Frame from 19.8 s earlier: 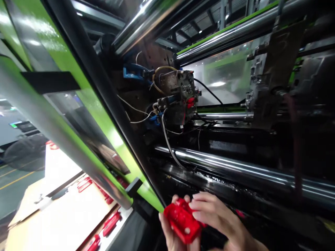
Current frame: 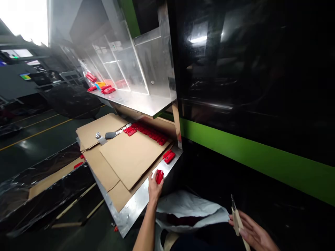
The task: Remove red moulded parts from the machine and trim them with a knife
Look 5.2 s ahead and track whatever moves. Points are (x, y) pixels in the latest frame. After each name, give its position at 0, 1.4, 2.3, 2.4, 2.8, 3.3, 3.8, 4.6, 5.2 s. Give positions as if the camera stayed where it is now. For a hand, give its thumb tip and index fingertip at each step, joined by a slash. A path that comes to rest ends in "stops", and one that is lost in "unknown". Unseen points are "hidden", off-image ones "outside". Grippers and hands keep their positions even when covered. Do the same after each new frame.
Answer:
red moulded plastic part: (160, 176) (218, 220) (220, 214) (220, 213) (219, 213) (214, 207) (217, 212) (215, 212) (222, 221)
cutting pliers with cream handles: hidden (244, 212) (232, 219) (232, 218) (230, 216) (238, 213) (239, 211) (236, 202) (230, 206)
left hand: (162, 178)/(157, 171) (199, 201)/(211, 188) (202, 198)/(212, 189) (202, 198)/(212, 188) (201, 197)/(210, 187) (197, 192)/(207, 183) (199, 193)/(212, 183) (204, 208)/(197, 184) (224, 238)/(201, 188)

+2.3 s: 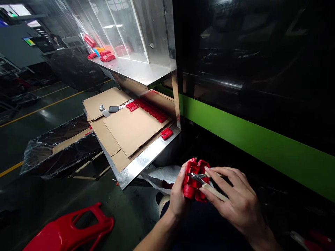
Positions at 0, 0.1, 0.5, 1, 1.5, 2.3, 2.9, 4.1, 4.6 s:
red moulded plastic part: (196, 180) (196, 179) (195, 179) (191, 174) (193, 177) (192, 178) (195, 184) (197, 181) (197, 182)
cutting pliers with cream handles: (205, 184) (205, 183) (204, 182) (211, 180) (213, 179) (213, 172) (207, 175) (205, 176) (217, 170)
left hand: (182, 166)/(194, 160) (182, 166)/(194, 160) (183, 165)/(193, 158) (179, 160)/(190, 154) (180, 161)/(195, 155) (181, 172)/(182, 155) (192, 195)/(185, 158) (198, 196)/(188, 158) (189, 181)/(193, 163)
right hand: (206, 186)/(207, 171) (205, 186)/(207, 170) (203, 185)/(202, 169) (209, 186)/(213, 165) (212, 184)/(216, 166) (212, 175)/(216, 160) (204, 178)/(206, 164) (203, 177)/(205, 171) (210, 177)/(213, 159)

